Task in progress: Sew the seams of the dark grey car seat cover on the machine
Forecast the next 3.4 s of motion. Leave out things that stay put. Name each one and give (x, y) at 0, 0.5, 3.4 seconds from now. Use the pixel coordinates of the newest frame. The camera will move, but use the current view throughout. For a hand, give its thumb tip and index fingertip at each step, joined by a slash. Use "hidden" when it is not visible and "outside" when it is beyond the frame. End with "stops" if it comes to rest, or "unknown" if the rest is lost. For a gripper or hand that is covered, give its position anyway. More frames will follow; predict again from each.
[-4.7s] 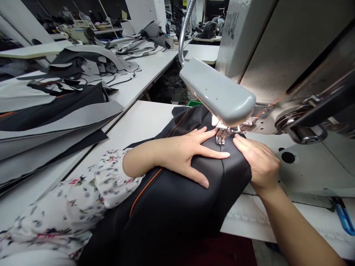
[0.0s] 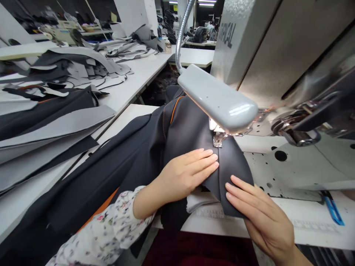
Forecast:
dark grey car seat cover with orange trim: (172, 144) (171, 139) (140, 156)
left hand: (206, 173)/(218, 166) (198, 158)/(212, 157) (148, 197)/(148, 189)
right hand: (246, 211)/(228, 200) (243, 182)/(227, 175) (204, 206)/(201, 199)

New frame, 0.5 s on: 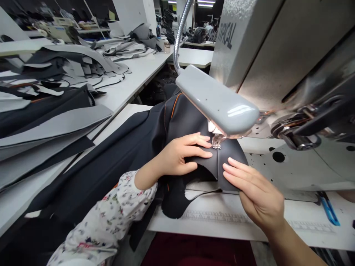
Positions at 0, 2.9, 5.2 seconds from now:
dark grey car seat cover with orange trim: (169, 140) (137, 158) (113, 193)
left hand: (197, 160)/(211, 159) (145, 200)/(145, 191) outside
right hand: (241, 184)/(226, 178) (202, 207)/(199, 201) (190, 256)/(156, 231)

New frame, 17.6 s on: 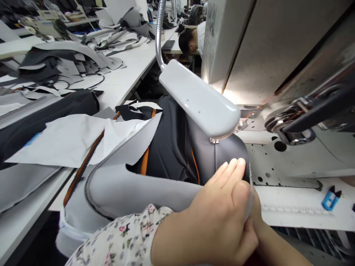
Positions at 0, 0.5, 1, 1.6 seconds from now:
dark grey car seat cover with orange trim: (166, 163) (162, 157) stops
left hand: (248, 224)/(248, 187) (245, 193)/(246, 166) (241, 194)/(235, 164) (242, 209)/(237, 173)

